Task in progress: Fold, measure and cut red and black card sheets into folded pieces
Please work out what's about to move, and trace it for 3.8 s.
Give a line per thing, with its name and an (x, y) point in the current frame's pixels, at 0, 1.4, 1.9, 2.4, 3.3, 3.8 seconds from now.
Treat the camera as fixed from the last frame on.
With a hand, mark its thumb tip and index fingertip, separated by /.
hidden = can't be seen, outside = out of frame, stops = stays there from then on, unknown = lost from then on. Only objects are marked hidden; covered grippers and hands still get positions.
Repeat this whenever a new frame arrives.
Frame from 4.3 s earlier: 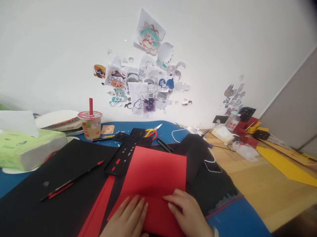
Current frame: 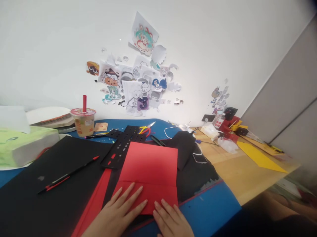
red folded card sheet: (149, 178) hidden (157, 192) (144, 200) (139, 191) (136, 193)

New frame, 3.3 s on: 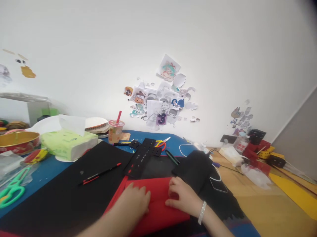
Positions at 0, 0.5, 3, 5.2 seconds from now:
left hand: (148, 205)/(151, 196) (155, 225)/(160, 210) outside/(150, 208) (137, 218)/(144, 216)
right hand: (164, 203)/(170, 198) (167, 202)/(172, 201) outside/(150, 226) (132, 187)/(137, 187)

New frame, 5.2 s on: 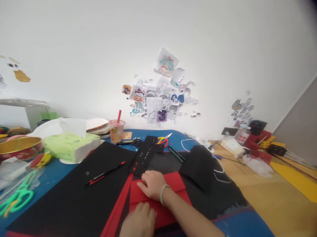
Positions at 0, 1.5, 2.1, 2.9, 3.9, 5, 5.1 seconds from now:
red folded card sheet: (159, 199) (165, 201) (165, 197) (165, 201) hidden outside outside
black folded card sheet: (198, 166) (198, 166) (198, 166) (198, 166) (198, 166) (172, 164) (172, 163)
left hand: (145, 212)/(151, 209) (160, 181)/(162, 168) (148, 212)/(151, 189) (143, 189)/(150, 172) (151, 188)/(154, 175) (155, 193)/(159, 173) (155, 192)/(158, 171)
right hand: (138, 183)/(143, 183) (158, 163)/(158, 171) (154, 170)/(155, 171) (183, 194)/(183, 178) unknown

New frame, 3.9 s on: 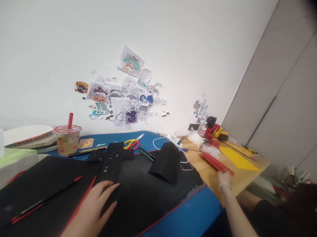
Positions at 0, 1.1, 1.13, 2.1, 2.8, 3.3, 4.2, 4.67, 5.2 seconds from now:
black folded card sheet: (166, 162) (139, 168) (138, 167) (117, 167) (116, 170) (112, 173) (118, 169) (119, 170) (111, 179)
left hand: (115, 201)/(119, 185) (119, 205)/(124, 181) (120, 204)/(122, 179) (103, 190)/(110, 174) (111, 190)/(103, 170) (112, 192)/(109, 170) (84, 187)/(90, 182) (90, 182)/(93, 177) (107, 185)/(100, 168)

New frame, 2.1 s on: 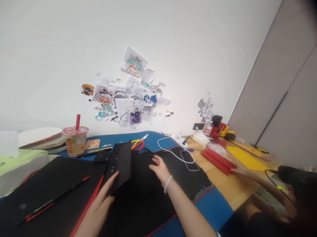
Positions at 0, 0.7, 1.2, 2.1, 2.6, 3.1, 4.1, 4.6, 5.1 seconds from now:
black folded card sheet: (123, 167) (122, 170) (117, 173) (123, 169) (123, 170) (114, 180) stops
left hand: (111, 190)/(117, 174) (118, 190)/(110, 169) (119, 192)/(116, 170) (92, 187)/(98, 181) (98, 181)/(101, 177) (115, 185)/(107, 168) (114, 186)/(115, 173) (114, 186)/(117, 176) (114, 186)/(117, 176)
right hand: (150, 165)/(153, 154) (132, 193)/(128, 162) (123, 211)/(129, 163) (165, 158)/(159, 156) (164, 156)/(159, 154) (134, 186)/(132, 165) (131, 182)/(137, 161) stops

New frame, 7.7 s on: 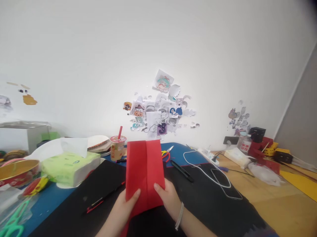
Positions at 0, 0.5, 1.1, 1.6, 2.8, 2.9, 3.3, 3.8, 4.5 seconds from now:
red folded card sheet: (145, 176) (164, 202) (174, 224) (171, 232) (169, 231) (170, 232) (170, 233) (176, 235) outside
left hand: (141, 185)/(144, 182) (139, 222)/(150, 220) outside/(169, 211) outside/(168, 212) outside/(157, 227) outside/(158, 224) (165, 230)/(162, 206) (165, 231)/(163, 206) (161, 214)/(164, 196)
right hand: (152, 183)/(149, 179) (169, 173)/(168, 161) (189, 201)/(188, 198) (171, 228)/(165, 202) (171, 221)/(165, 203) (171, 223)/(163, 206) (171, 222)/(166, 203) (193, 203)/(187, 194) (171, 194)/(166, 192)

